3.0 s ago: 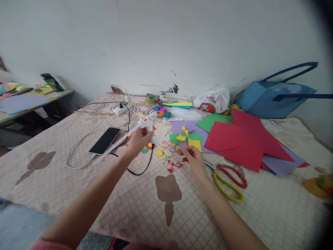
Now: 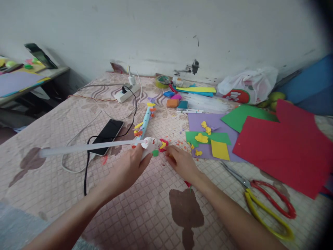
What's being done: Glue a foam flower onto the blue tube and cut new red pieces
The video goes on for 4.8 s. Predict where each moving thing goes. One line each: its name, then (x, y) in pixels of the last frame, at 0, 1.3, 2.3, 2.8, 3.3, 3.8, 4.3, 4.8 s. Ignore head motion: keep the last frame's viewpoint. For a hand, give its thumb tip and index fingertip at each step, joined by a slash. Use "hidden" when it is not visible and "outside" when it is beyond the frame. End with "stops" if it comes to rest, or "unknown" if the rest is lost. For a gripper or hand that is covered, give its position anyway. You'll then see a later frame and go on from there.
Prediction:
white hot glue gun: (148, 144) (145, 140) (149, 137) (160, 131) stops
red and yellow foam flower: (163, 145) (162, 145) (162, 147) (179, 153) (186, 163) (183, 167) (183, 164) (184, 168)
left hand: (149, 155)/(146, 157) (149, 150)/(146, 150) (154, 143)/(153, 140) (164, 138)/(163, 130) (162, 141)/(160, 132) (176, 163)/(175, 166) (182, 162)/(179, 167) (183, 165)/(181, 170)
right hand: (168, 157)/(164, 154) (169, 156)/(164, 155) (166, 143)/(170, 145) (191, 155)/(192, 155) (201, 167)/(202, 168) (198, 171)/(199, 171) (197, 168)/(196, 168) (191, 170)/(188, 171)

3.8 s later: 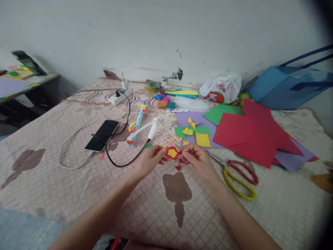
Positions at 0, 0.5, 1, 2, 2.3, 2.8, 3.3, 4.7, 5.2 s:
left hand: (166, 149)/(166, 153) (171, 149)/(169, 153) (172, 151)/(171, 155) (172, 150)/(170, 155) (172, 151)/(170, 155) (172, 151)/(170, 155) (171, 151)/(170, 155) (174, 156)/(174, 158) (174, 155)/(174, 157)
right hand: (184, 153)/(185, 154) (183, 151)/(182, 151) (178, 153)/(176, 153) (179, 155)/(175, 152) (177, 154)/(174, 153) (177, 156)/(173, 153) (181, 153)/(181, 147) (177, 156)/(179, 148) (181, 153)/(181, 146)

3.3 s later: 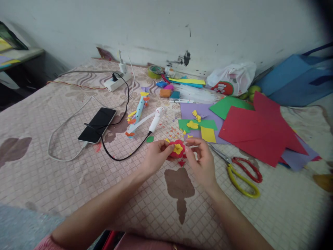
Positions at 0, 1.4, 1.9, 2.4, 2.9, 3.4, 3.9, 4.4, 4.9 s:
red and yellow foam flower: (177, 149) (181, 149) (180, 150) (180, 149) (175, 146) (170, 142) (179, 153) (184, 160) (185, 160)
left hand: (176, 146)/(174, 151) (178, 152)/(178, 154) (178, 151)/(178, 153) (178, 151)/(178, 153) (174, 146)/(172, 149) (170, 143)/(165, 146) (177, 155)/(176, 156) (183, 161)/(181, 161) (182, 160)/(180, 161)
right hand: (187, 149)/(187, 143) (182, 152)/(184, 143) (187, 149)/(188, 141) (185, 150)/(187, 141) (200, 148)/(199, 147) (193, 159)/(190, 160) (196, 157)/(193, 150) (188, 164)/(188, 158) (187, 164)/(190, 154)

